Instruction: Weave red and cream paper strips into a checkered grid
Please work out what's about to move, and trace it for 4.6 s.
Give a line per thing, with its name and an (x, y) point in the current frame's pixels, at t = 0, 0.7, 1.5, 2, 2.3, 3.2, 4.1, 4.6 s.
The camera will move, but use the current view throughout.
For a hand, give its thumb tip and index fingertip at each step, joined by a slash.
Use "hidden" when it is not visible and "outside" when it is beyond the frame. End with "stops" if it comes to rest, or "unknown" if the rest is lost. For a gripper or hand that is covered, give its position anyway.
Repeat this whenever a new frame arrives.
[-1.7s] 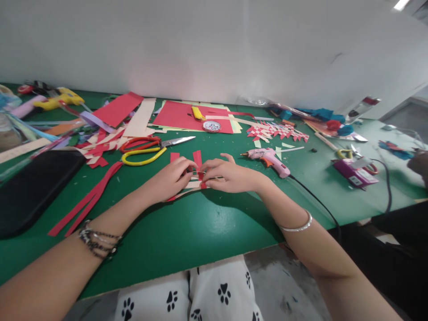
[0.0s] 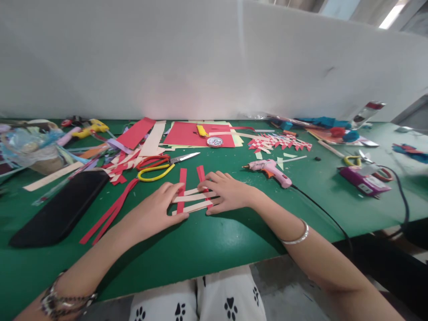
left hand: (188, 212)/(186, 189) (185, 214)/(183, 204) (190, 209)/(181, 199) (189, 211)/(182, 202) (186, 210)/(181, 198) (207, 201)/(203, 199) (196, 192)/(200, 193) (196, 194)/(201, 189)
right hand: (207, 215)/(200, 191) (206, 212)/(200, 192) (210, 211)/(202, 194) (222, 205)/(213, 189) (224, 206)/(217, 195) (211, 187)/(216, 192) (208, 201)/(204, 194) (214, 189)/(209, 185)

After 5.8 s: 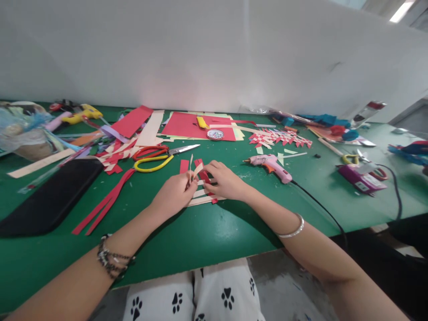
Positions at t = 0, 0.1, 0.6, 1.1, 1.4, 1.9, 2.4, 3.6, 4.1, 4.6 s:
right hand: (206, 184)/(202, 177) (207, 183)/(202, 176) (213, 183)/(204, 170) (214, 180)/(206, 167) (213, 179)/(206, 165) (214, 180)/(205, 167) (213, 177)/(207, 160) (219, 194)/(219, 197) (213, 192)/(215, 194) (212, 198)/(219, 195)

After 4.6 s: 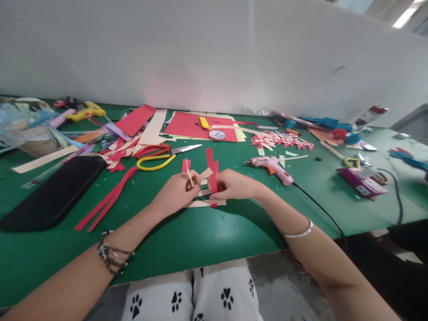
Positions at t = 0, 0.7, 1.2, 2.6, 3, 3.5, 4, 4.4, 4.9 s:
left hand: (201, 185)/(198, 190) (205, 190)/(201, 192) (204, 192)/(205, 194) (203, 188)/(207, 195) stops
right hand: (214, 198)/(221, 195) (212, 196)/(220, 192) (210, 196)/(218, 196) (221, 188)/(218, 185) (220, 188)/(218, 185) (219, 184)/(217, 186) (219, 185)/(217, 186) (218, 185)/(218, 189) (216, 181)/(209, 180)

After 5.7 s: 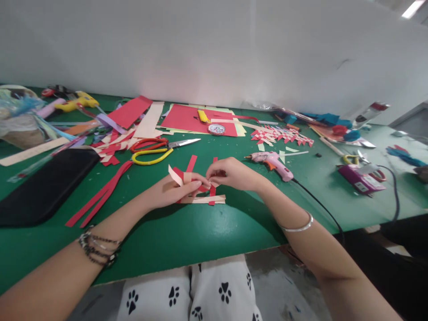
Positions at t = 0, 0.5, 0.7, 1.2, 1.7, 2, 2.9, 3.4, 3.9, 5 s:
left hand: (201, 183)/(208, 188) (202, 179)/(207, 180) (202, 178)/(207, 181) (202, 178)/(208, 180) (203, 179)/(208, 181) (202, 179)/(209, 182) (203, 182)/(208, 187) (202, 185)/(206, 193) (205, 185)/(191, 200) (206, 186)/(208, 196)
right hand: (212, 179)/(209, 184) (204, 183)/(206, 185) (204, 183)/(206, 186) (202, 185)/(202, 188) (207, 188)/(207, 190) (208, 188)/(215, 190) (222, 178)/(214, 180) (231, 198)/(222, 180) (227, 196)/(220, 182) (233, 194)/(234, 185)

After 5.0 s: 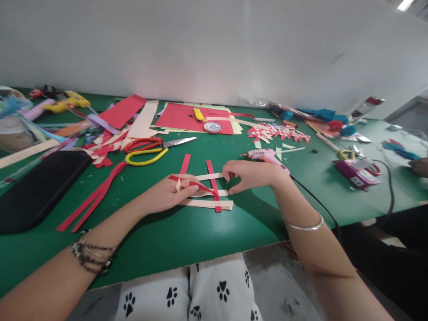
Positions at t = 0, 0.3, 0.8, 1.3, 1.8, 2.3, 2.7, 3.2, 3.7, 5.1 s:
left hand: (201, 186)/(204, 196) (201, 189)/(208, 195) (200, 193)/(204, 193) (195, 190)/(202, 178) (199, 194)/(204, 173) (202, 194)/(204, 171) (208, 192)/(198, 186) (203, 191)/(201, 178) (203, 191)/(203, 172) (209, 231)/(219, 206)
right hand: (230, 193)/(230, 183) (213, 199)/(217, 194) (220, 192)/(220, 195) (225, 197)/(224, 201) (219, 195)/(217, 199) (224, 196)/(222, 199) (225, 203)/(221, 202) (229, 203)/(227, 207) (223, 205)/(222, 204) (226, 201)/(224, 203)

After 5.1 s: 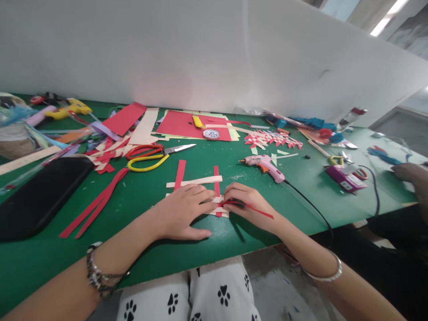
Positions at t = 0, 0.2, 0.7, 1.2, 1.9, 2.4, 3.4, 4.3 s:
left hand: (211, 235)/(219, 210) (210, 215)/(212, 204) (209, 182)/(207, 178) (210, 178)/(207, 181) (206, 176)/(202, 179) (205, 176)/(202, 179) (209, 219)/(221, 196) (206, 236)/(223, 205)
right hand: (226, 205)/(224, 207) (225, 204)/(222, 205) (220, 203)/(217, 204) (219, 194)/(220, 201) (213, 194)/(219, 195) (213, 191)/(220, 194) (217, 223)/(215, 194) (210, 238)/(218, 201)

